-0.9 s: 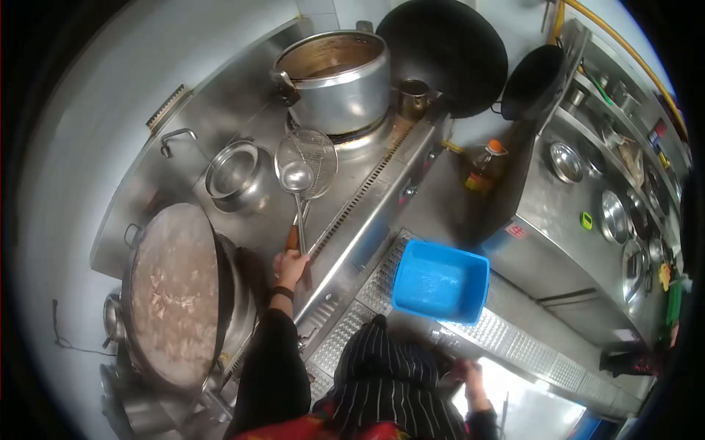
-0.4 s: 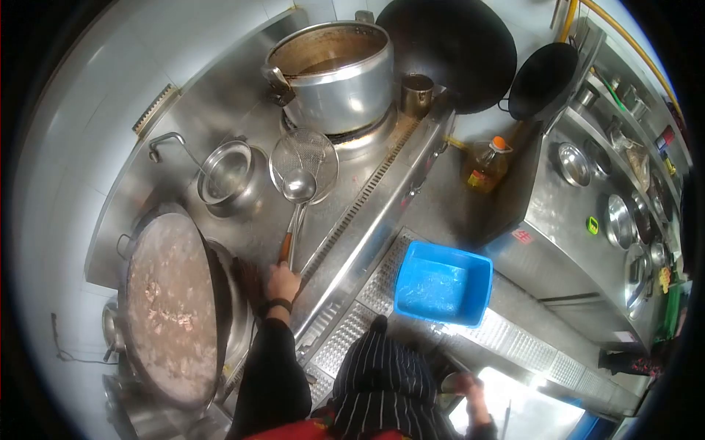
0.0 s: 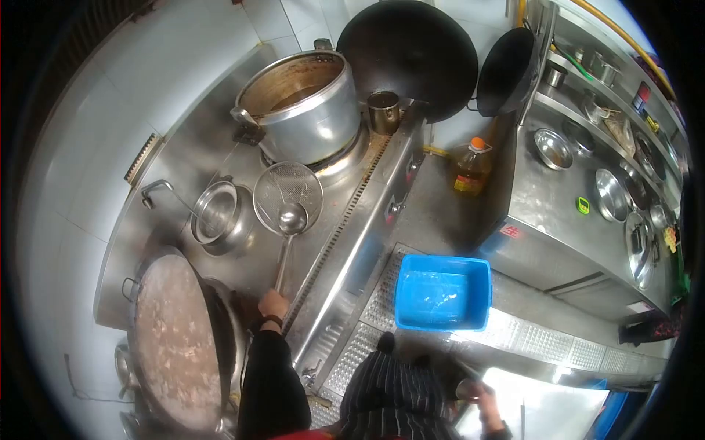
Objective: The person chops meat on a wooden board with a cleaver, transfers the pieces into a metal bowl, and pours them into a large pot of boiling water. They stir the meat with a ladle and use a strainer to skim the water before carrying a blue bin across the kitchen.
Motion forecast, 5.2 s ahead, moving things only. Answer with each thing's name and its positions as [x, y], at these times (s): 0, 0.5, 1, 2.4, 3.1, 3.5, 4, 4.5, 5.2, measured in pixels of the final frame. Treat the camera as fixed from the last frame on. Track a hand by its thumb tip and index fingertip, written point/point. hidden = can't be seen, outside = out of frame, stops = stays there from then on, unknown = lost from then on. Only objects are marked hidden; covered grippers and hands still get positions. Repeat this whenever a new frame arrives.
blue plastic bin: [443, 293] [443, 293] [443, 292] [455, 278] [405, 206] [347, 159] [298, 172] [532, 188] [632, 304]
wire strainer with wooden handle: [286, 214] [263, 254] [263, 254] [263, 254] [263, 254] [263, 254] [263, 254] hidden hidden
steel ladle: [287, 239] [269, 279] [269, 279] [269, 279] [269, 279] [269, 279] [269, 279] hidden hidden
left hand: [284, 298]/[276, 295] [348, 319]/[341, 304] [399, 305]/[396, 307] [362, 310]/[368, 300] [314, 286]/[336, 281] [315, 278]/[332, 272] [306, 259]/[324, 254] [422, 226]/[432, 226] [635, 242]/[632, 236]
right hand: [476, 386]/[471, 386] [490, 388]/[512, 380] [476, 381]/[519, 370] [521, 318]/[522, 316] [370, 195]/[403, 213] [211, 247]/[223, 245] [181, 280]/[181, 277] [564, 296]/[568, 302] [644, 368]/[642, 372]

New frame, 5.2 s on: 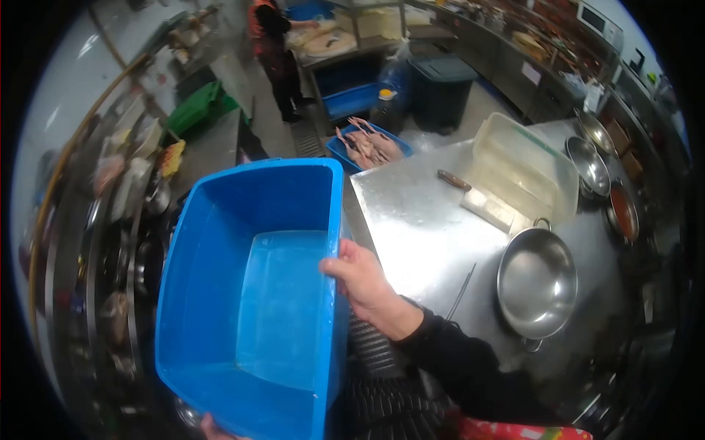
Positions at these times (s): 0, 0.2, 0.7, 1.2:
blue plastic bin: [256, 297] [235, 233] [248, 126] [288, 77]
left hand: [213, 414]/[206, 400] [170, 331]/[169, 321] [159, 155]/[169, 153] [220, 72]/[233, 76]
right hand: [320, 261]/[327, 257] [306, 200]/[311, 202] [315, 133]/[318, 135] [336, 99]/[331, 100]

